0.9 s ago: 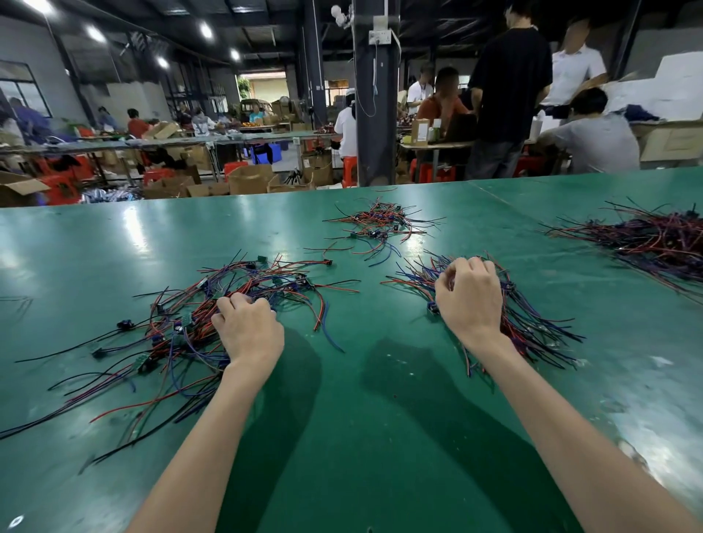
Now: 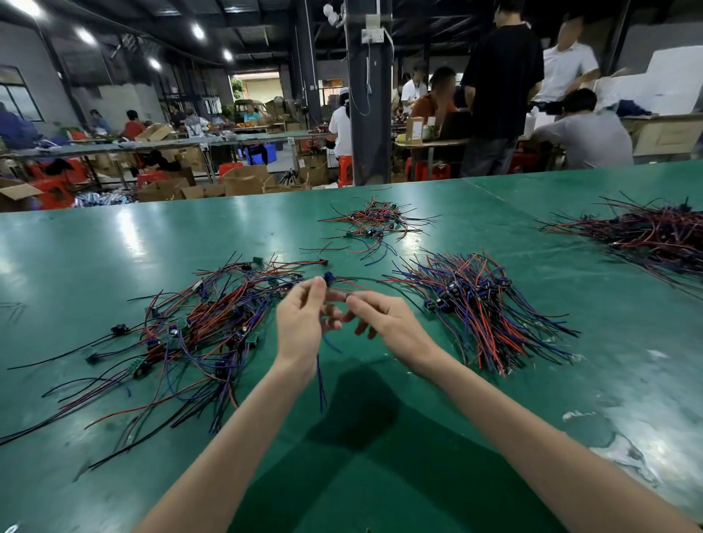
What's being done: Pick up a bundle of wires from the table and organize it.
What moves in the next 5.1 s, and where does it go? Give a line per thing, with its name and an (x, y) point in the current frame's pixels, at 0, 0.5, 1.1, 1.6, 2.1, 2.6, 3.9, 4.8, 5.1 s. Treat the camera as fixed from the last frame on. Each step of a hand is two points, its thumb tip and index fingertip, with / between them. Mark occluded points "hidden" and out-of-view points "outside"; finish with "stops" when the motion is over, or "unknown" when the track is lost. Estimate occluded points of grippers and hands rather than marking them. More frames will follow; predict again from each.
red, blue and black wire bundle with small black module: (326, 295) (364, 311) (360, 338) (357, 339) (351, 354) (351, 356) (347, 348) (348, 317) (350, 318)
left hand: (320, 280)/(330, 287) (364, 313)/(363, 316) (362, 312)/(367, 313) (341, 303)/(342, 301) (285, 284)/(282, 284) (276, 279)/(279, 281) (282, 279)/(283, 281) (349, 312)/(349, 316) (351, 313)/(350, 316)
right hand: (348, 302)/(339, 308) (366, 300)/(365, 305) (356, 325)/(352, 326) (348, 327)/(353, 336) (342, 347)/(343, 355) (341, 346)/(342, 355) (337, 338)/(340, 344) (344, 325)/(351, 334) (354, 326)/(349, 333)

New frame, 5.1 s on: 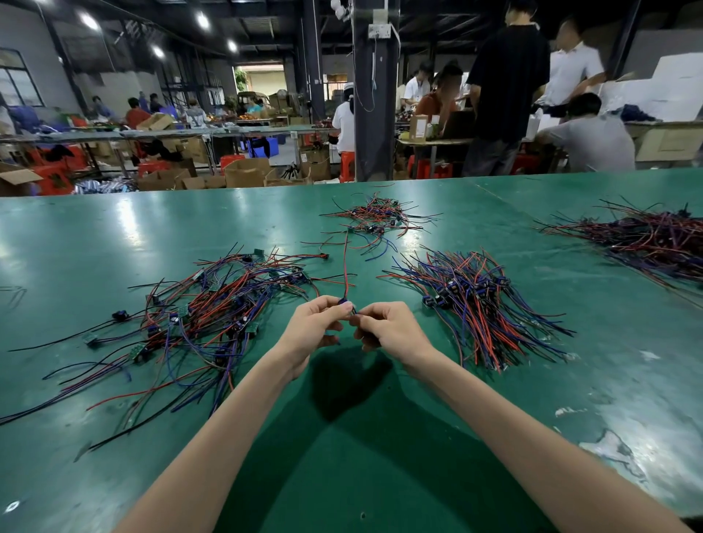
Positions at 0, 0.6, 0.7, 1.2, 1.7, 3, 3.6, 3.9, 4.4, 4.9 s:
red, blue and black wire bundle with small black module: (350, 310) (347, 311) (346, 309) (324, 298) (294, 291) (346, 307) (302, 297) (318, 302) (365, 297) (465, 286)
left hand: (352, 305)/(351, 308) (352, 313)/(350, 309) (351, 311)/(350, 308) (324, 294)/(322, 292) (292, 285)/(290, 283) (352, 306)/(349, 304) (298, 287)/(298, 288) (315, 294)/(318, 296) (360, 311)/(357, 308) (354, 311)/(356, 307)
right hand: (354, 318)/(350, 325) (352, 318)/(349, 328) (350, 317)/(347, 328) (340, 320)/(337, 327) (334, 328)/(331, 340) (345, 316)/(350, 330) (331, 333)/(336, 352) (331, 324)/(341, 365) (364, 309)/(366, 316) (470, 301)/(475, 305)

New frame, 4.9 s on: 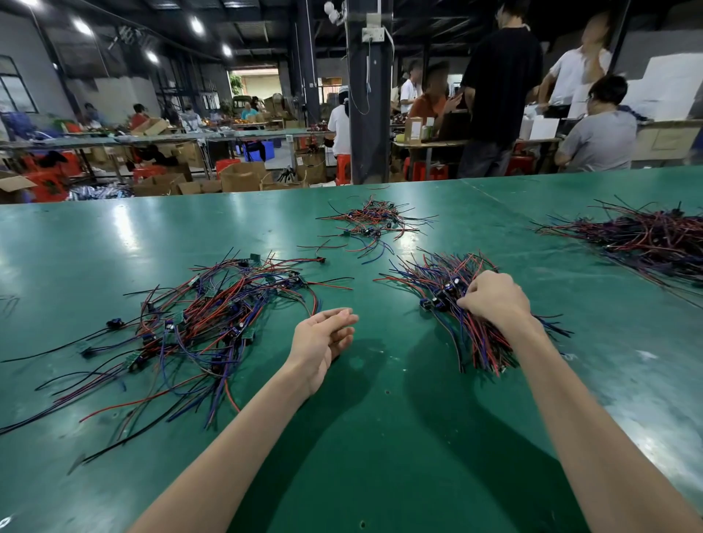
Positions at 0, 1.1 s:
right hand: (467, 304)/(472, 308) (440, 307)/(493, 278)

